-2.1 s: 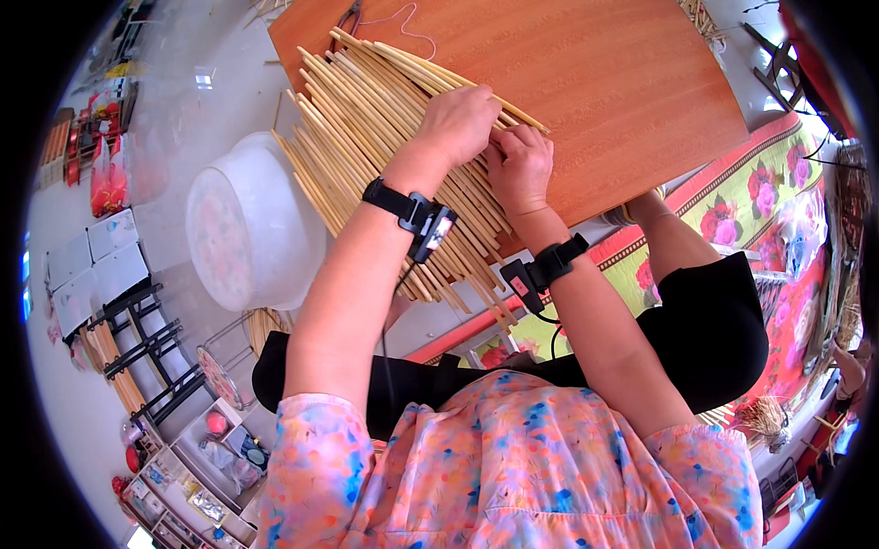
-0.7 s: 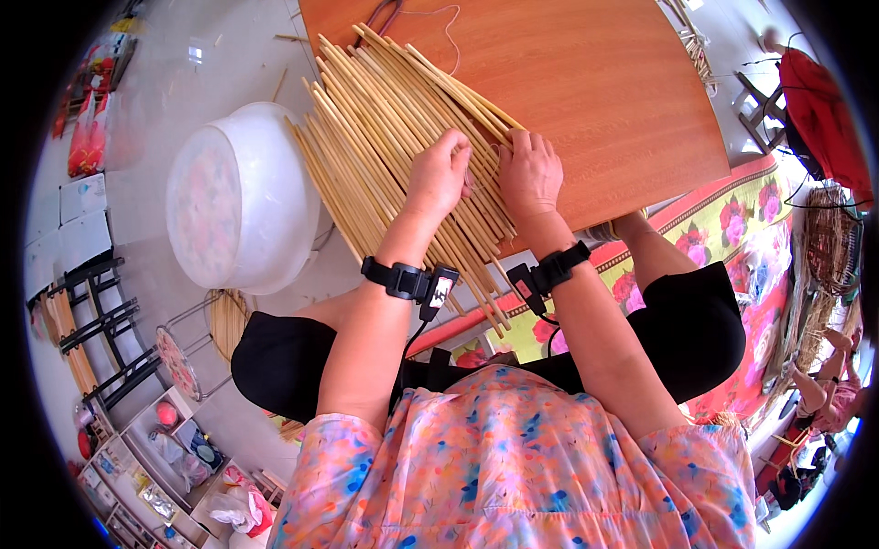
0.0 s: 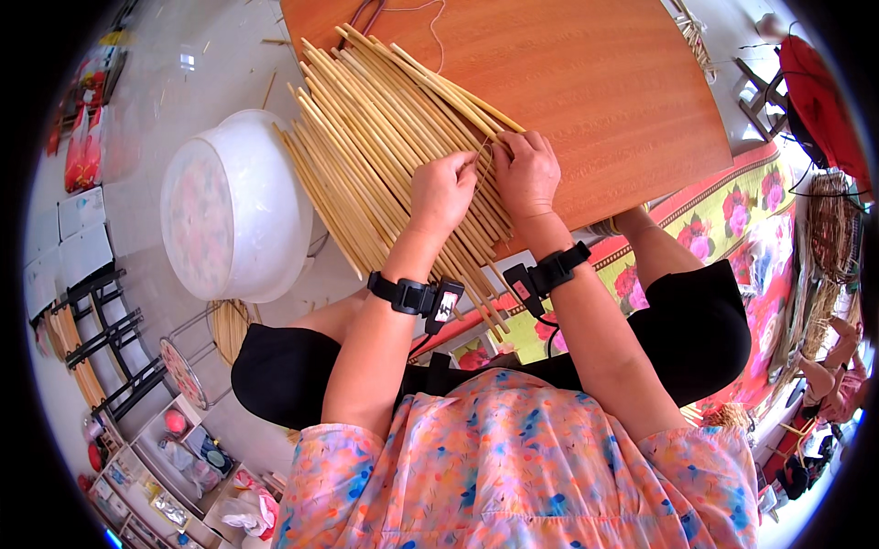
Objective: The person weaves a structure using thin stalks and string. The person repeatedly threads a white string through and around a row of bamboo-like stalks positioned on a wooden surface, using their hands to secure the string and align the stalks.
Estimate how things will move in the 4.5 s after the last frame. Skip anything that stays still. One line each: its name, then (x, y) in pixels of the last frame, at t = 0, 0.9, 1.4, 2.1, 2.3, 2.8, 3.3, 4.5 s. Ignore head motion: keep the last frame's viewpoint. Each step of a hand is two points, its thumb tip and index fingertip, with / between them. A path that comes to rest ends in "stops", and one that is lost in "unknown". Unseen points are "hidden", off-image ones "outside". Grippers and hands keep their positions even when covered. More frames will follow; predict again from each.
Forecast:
white string: (434, 25) (434, 25) (434, 25) (433, 25) (430, 23) (433, 24) (434, 22) (479, 87)
sewing needle: (482, 143) (484, 148) (484, 148) (490, 135) (492, 124) hidden hidden (455, 19)
left hand: (474, 164)/(475, 157) (476, 167)/(477, 161) (476, 166)/(477, 161) (480, 142)/(475, 147) (480, 131)/(471, 137) (486, 119)/(482, 120) (510, 76)/(505, 77) (460, 30)/(465, 37)

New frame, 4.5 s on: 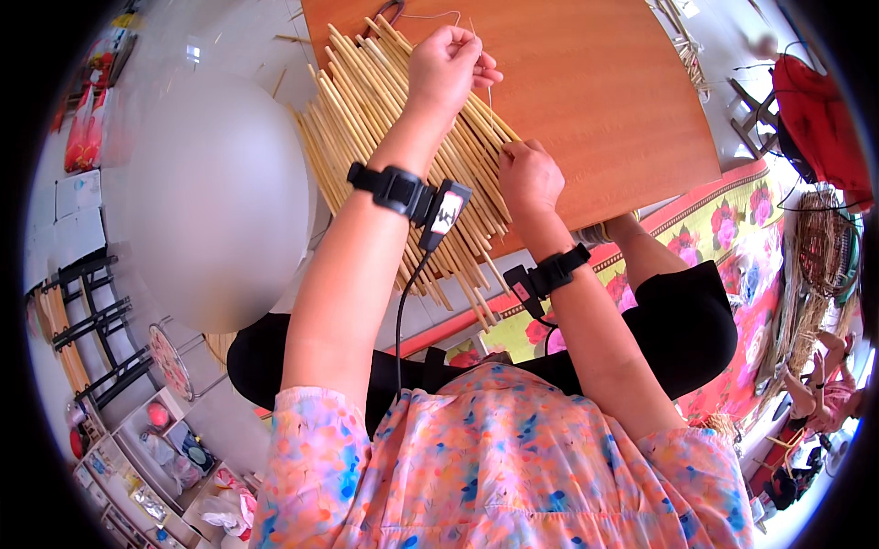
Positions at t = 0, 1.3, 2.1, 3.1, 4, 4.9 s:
white string: (489, 93) (454, 34) stops
sewing needle: (472, 29) (456, 143) (482, 147) (487, 142) (496, 127) (480, 80)
left hand: (476, 39)/(480, 46) (452, 145)/(452, 152) (471, 159)/(472, 154) (480, 149)/(478, 149) (490, 121)/(476, 124) (479, 92)/(476, 97)
right hand: (510, 153)/(508, 157) (506, 152)/(514, 152) (502, 150)/(506, 142) (498, 151)/(499, 143) stops

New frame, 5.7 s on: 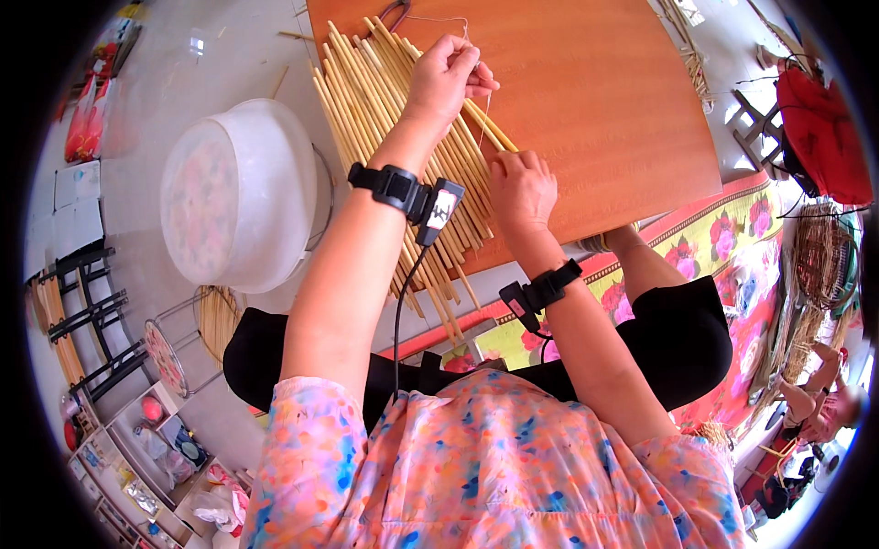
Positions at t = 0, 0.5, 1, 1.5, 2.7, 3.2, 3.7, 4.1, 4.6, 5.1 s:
white string: (488, 104) (462, 43) stops
sewing needle: (466, 34) (460, 145) (482, 150) (482, 151) (483, 152) (484, 148) (493, 131) (493, 124) (488, 113) (490, 110)
left hand: (474, 50)/(478, 58) (459, 149)/(459, 155) (472, 166)/(473, 161) (474, 164)/(474, 161) (474, 164)/(475, 160) (475, 161)/(474, 159) (481, 139)/(477, 143) (485, 120)/(467, 142) (483, 123)/(463, 134) (476, 115)/(468, 114)
right hand: (497, 163)/(502, 162) (493, 149)/(506, 153) (497, 148)/(504, 146) (498, 149)/(503, 148) (498, 147)/(503, 149) (495, 148)/(499, 143) (492, 147)/(496, 141) (493, 145)/(492, 143) stops

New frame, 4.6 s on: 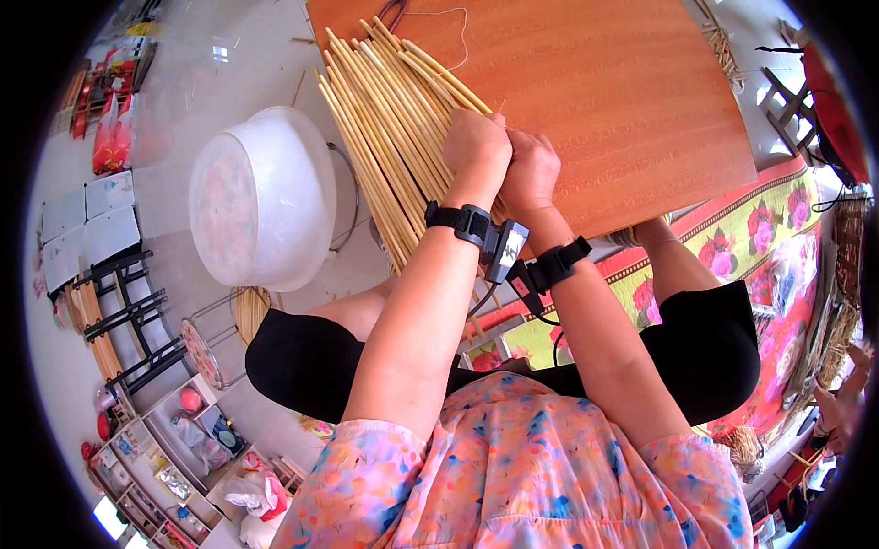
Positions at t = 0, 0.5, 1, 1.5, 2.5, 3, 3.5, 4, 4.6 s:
row of yellow stalks: (411, 144) (415, 149) (411, 148) (404, 151) (401, 160) (398, 155) (406, 152) stops
sewing needle: (501, 106) (502, 103) (496, 94) (488, 81) (469, 55) (472, 80) (493, 86) (494, 97) (542, 99)
left hand: (496, 117)/(478, 129) (487, 109)/(479, 108) (498, 106)/(498, 106) (500, 115)/(493, 117) (472, 62)/(474, 74) (469, 86)/(466, 100) (409, 68)/(403, 84) (383, 133)/(346, 147) (444, 151)/(395, 140)
right hand: (501, 143)/(500, 140) (501, 138)/(503, 134) (502, 145)/(500, 140) (506, 146)/(502, 143) (497, 149)/(495, 147) (492, 115)/(499, 114) (489, 114)/(496, 118) (497, 122)/(506, 125) (541, 119)/(543, 125)

